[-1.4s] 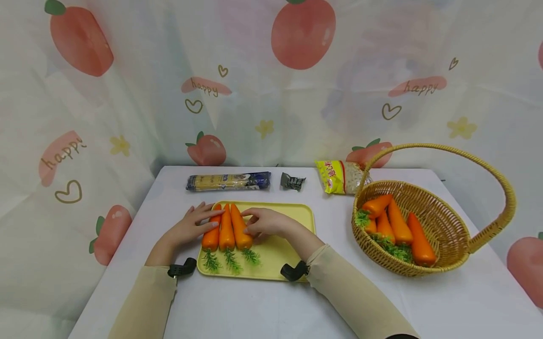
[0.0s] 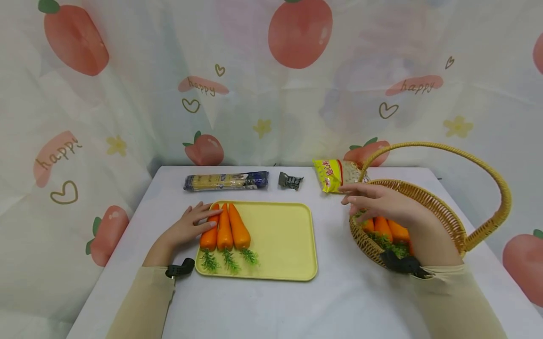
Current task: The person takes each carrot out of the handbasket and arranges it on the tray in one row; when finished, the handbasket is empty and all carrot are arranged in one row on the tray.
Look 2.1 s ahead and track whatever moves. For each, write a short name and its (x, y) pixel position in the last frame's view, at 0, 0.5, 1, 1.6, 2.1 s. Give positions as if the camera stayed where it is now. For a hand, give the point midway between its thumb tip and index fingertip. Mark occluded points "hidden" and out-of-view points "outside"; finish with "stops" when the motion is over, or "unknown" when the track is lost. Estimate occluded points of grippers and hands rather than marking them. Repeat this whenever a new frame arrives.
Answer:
right hand: (350, 196) (385, 186) (391, 189) (389, 189) (382, 193)

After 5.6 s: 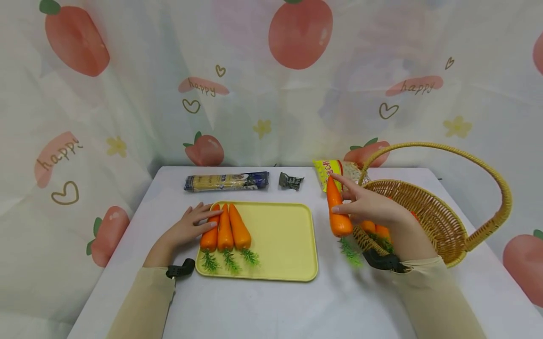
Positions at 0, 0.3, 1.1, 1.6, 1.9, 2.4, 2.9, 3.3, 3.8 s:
orange carrot with green leaves: (339, 212) (321, 211) (278, 219) (262, 223) (258, 224) (255, 226) stops
right hand: (340, 192) (322, 192) (281, 201) (266, 207) (262, 208) (259, 214) stops

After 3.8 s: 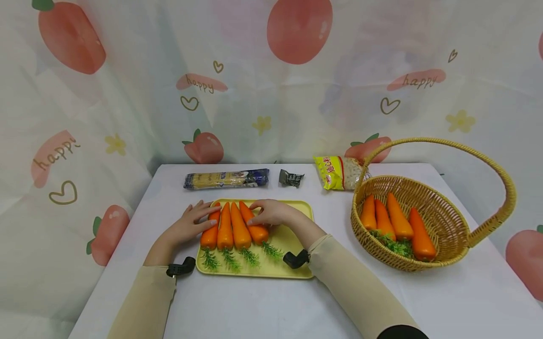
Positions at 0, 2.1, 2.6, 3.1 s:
right hand: (258, 215) (398, 188) (407, 195) (404, 199)

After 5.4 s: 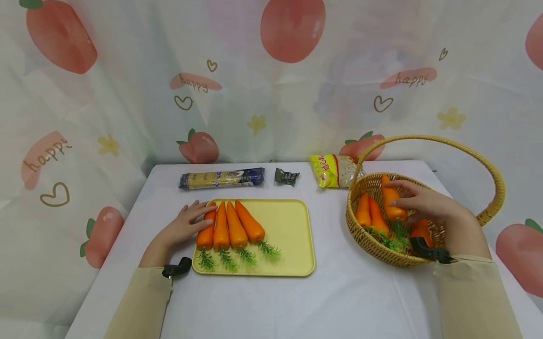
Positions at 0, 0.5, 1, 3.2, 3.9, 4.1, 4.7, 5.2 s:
orange carrot with green leaves: (393, 201) (393, 194) (391, 186) (312, 210) (280, 215) (276, 214) (268, 219) (266, 222)
right hand: (395, 194) (397, 187) (396, 179) (317, 197) (285, 204) (281, 205) (274, 213) (272, 218)

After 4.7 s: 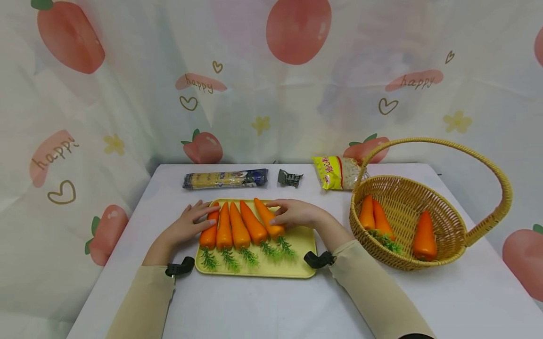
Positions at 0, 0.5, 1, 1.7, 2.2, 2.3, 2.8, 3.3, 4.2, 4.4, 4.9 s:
right hand: (277, 214) (275, 219) (277, 219) (278, 220) (290, 212) (297, 209) (360, 196) (395, 193) (389, 205) stops

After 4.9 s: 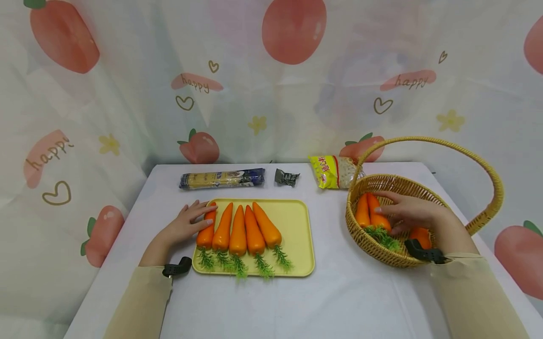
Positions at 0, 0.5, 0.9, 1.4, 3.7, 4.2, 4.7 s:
orange carrot with green leaves: (378, 214) (379, 213) (382, 207) (386, 200) (347, 211) (316, 214) (294, 221)
right hand: (382, 202) (382, 203) (386, 196) (392, 187) (355, 197) (322, 201) (300, 209)

